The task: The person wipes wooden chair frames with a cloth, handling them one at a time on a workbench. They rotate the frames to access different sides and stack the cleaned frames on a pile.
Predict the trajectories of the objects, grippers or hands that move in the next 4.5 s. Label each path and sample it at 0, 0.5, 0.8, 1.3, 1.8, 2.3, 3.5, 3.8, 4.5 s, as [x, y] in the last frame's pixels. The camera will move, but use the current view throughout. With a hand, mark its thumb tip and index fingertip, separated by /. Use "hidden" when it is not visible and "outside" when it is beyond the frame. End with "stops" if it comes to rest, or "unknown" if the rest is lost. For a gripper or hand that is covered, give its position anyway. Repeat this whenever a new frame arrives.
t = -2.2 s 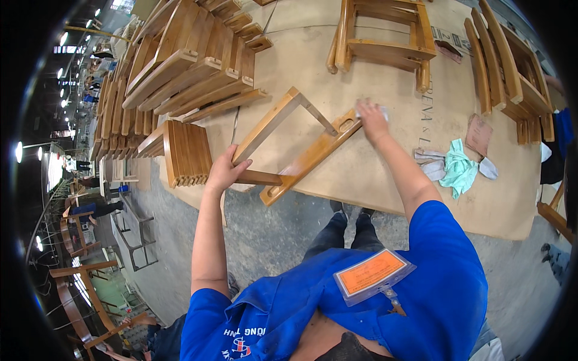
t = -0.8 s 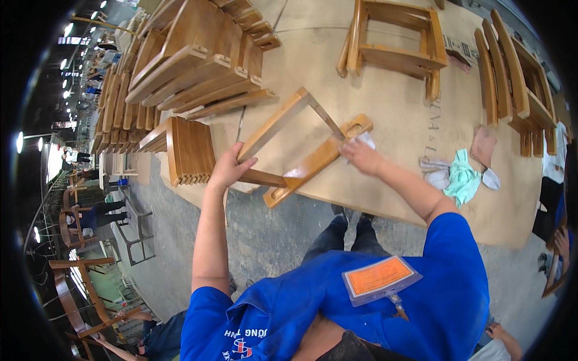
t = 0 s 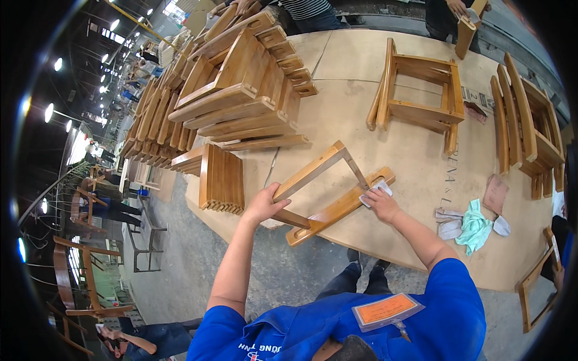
wooden chair side frame with slotted rail: [331, 191] [328, 193] [325, 196] [325, 193] [326, 193] [339, 198] [352, 198] stops
small gray-white wiping cloth: [377, 191] [371, 196] [359, 207] [373, 287] [373, 286] [381, 235] [376, 199] [379, 188] [378, 187]
left hand: [289, 202]/[281, 190] [287, 199]/[277, 183] [285, 198]/[279, 184] [284, 196]/[279, 183] [286, 198]/[281, 187] [306, 204]/[295, 191] [323, 209]/[317, 204] [324, 210]/[319, 204] [328, 211]/[322, 204]
right hand: [369, 208]/[361, 199] [368, 208]/[361, 199] [357, 223]/[349, 216] [377, 286]/[372, 282] [376, 286]/[371, 280] [385, 226]/[381, 224] [382, 208]/[371, 191] [382, 204]/[374, 185] [382, 199]/[375, 181]

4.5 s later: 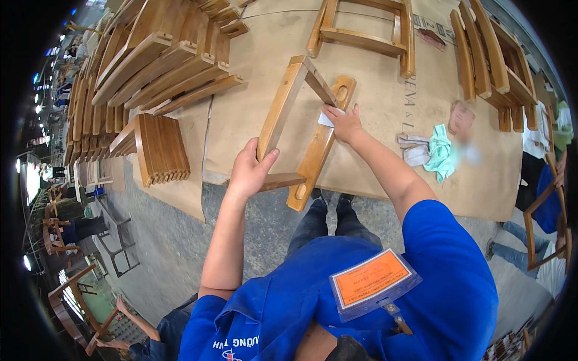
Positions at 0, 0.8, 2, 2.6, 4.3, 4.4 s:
wooden chair side frame with slotted rail: [303, 131] [303, 132] [293, 129] [296, 130] [288, 149] [290, 145]
small gray-white wiping cloth: [329, 117] [312, 164] [327, 138] [316, 168] [347, 157] [340, 155]
left hand: [276, 152]/[268, 146] [279, 152]/[270, 144] [266, 147]/[260, 141] [262, 143]/[256, 140] [277, 148]/[248, 131] [280, 148]/[260, 130]
right hand: [336, 130]/[325, 112] [318, 174]/[302, 166] [332, 154]/[317, 141] [322, 178]/[307, 168] [346, 168]/[347, 153] [341, 166]/[342, 154]

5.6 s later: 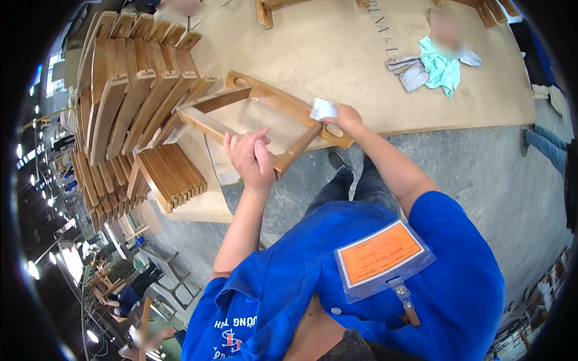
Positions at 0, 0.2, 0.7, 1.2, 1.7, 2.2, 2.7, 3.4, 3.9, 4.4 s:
wooden chair side frame with slotted rail: [257, 119] [255, 123] [255, 126] [265, 116] [270, 115] [273, 114] [279, 107] [283, 101] [283, 103] [277, 104]
small gray-white wiping cloth: [323, 110] [328, 111] [375, 122] [353, 136] [350, 132] [347, 141] [327, 132] [326, 133] [332, 136] [348, 143]
left hand: [261, 142]/[268, 132] [255, 157]/[263, 146] [254, 160]/[262, 150] [271, 121]/[278, 115] [275, 114]/[281, 108] [285, 99]/[287, 98] [293, 82]/[294, 82] [299, 72]/[297, 73] stops
right hand: [322, 121]/[333, 112] [325, 123]/[336, 114] [371, 127]/[376, 121] [356, 146]/[345, 130] [350, 146]/[343, 131] [352, 154]/[345, 139] [335, 151]/[330, 136] [332, 151]/[326, 136] [336, 152]/[332, 138] [342, 154]/[336, 140]

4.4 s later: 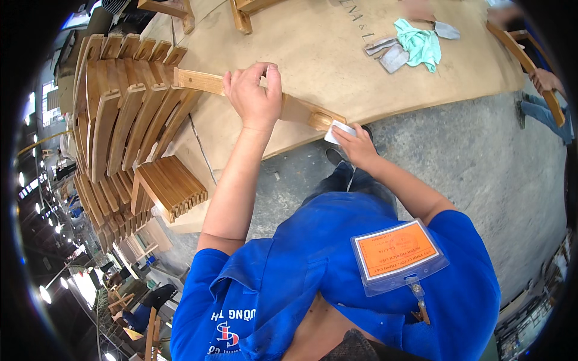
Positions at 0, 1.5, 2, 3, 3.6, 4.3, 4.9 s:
wooden chair side frame with slotted rail: [258, 97] [260, 98] [256, 97] [241, 105] [241, 133] [242, 74] [266, 71]
small gray-white wiping cloth: [339, 133] [337, 123] [329, 120] [368, 132] [407, 131] [196, 135] [222, 138]
left hand: [275, 68]/[273, 70] [270, 70]/[271, 71] [276, 69]/[276, 71] [279, 72]/[265, 59] [231, 139]/[231, 137] [259, 163]/[246, 147] [258, 164]/[245, 143]
right hand: [334, 144]/[327, 131] [344, 139]/[337, 124] [334, 132]/[325, 120] [375, 147]/[367, 134] [413, 140]/[408, 125] [246, 134]/[200, 132] [257, 123]/[220, 121]

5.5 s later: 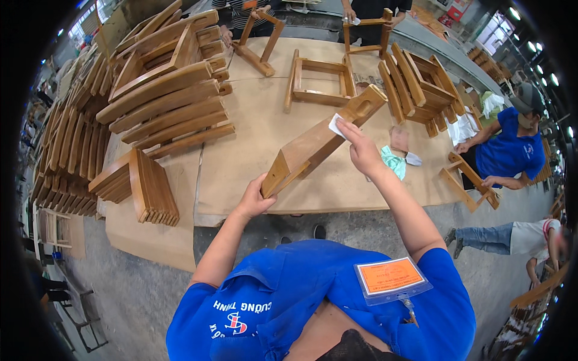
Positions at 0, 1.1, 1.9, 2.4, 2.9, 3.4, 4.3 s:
wooden chair side frame with slotted rail: [318, 144] [338, 148] [323, 139] [322, 132] [325, 138] [323, 142] [324, 130]
small gray-white wiping cloth: [340, 125] [417, 88] [394, 119] [398, 150] [403, 164] [403, 163] [410, 154]
left hand: [275, 196]/[277, 174] [286, 195]/[285, 181] [260, 155]/[247, 140] [350, 173]/[346, 152] [323, 177]/[317, 162] [310, 186]/[300, 171] [329, 185]/[318, 171]
right hand: [342, 148]/[323, 126] [402, 107]/[410, 86] [390, 123]/[395, 118] [382, 159]/[404, 144] [388, 171]/[409, 156] [384, 169]/[405, 156] [392, 161]/[411, 149]

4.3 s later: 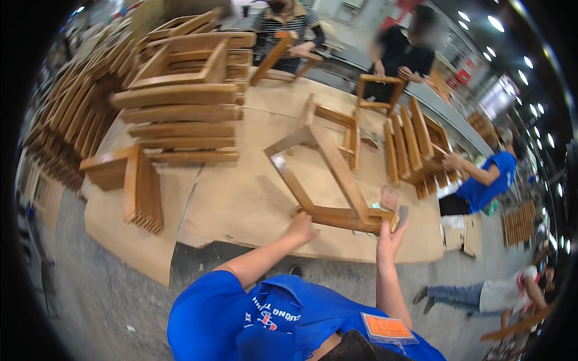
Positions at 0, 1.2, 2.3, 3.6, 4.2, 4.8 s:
wooden chair side frame with slotted rail: [325, 180] [298, 167] [172, 50] [182, 57] [180, 73] [180, 73]
small gray-white wiping cloth: [401, 217] [389, 191] [311, 175] [293, 181] [298, 193] [276, 219]
left hand: [318, 232]/[309, 216] [296, 206]/[302, 190] [141, 105]/[152, 85] [150, 85]/[161, 71] [103, 165]/[100, 164] [148, 257]/[155, 258]
right hand: [384, 220]/[402, 211] [380, 201]/[384, 185] [306, 176]/[307, 165] [285, 184]/[292, 174] [292, 196]/[290, 187] [270, 215]/[265, 212]

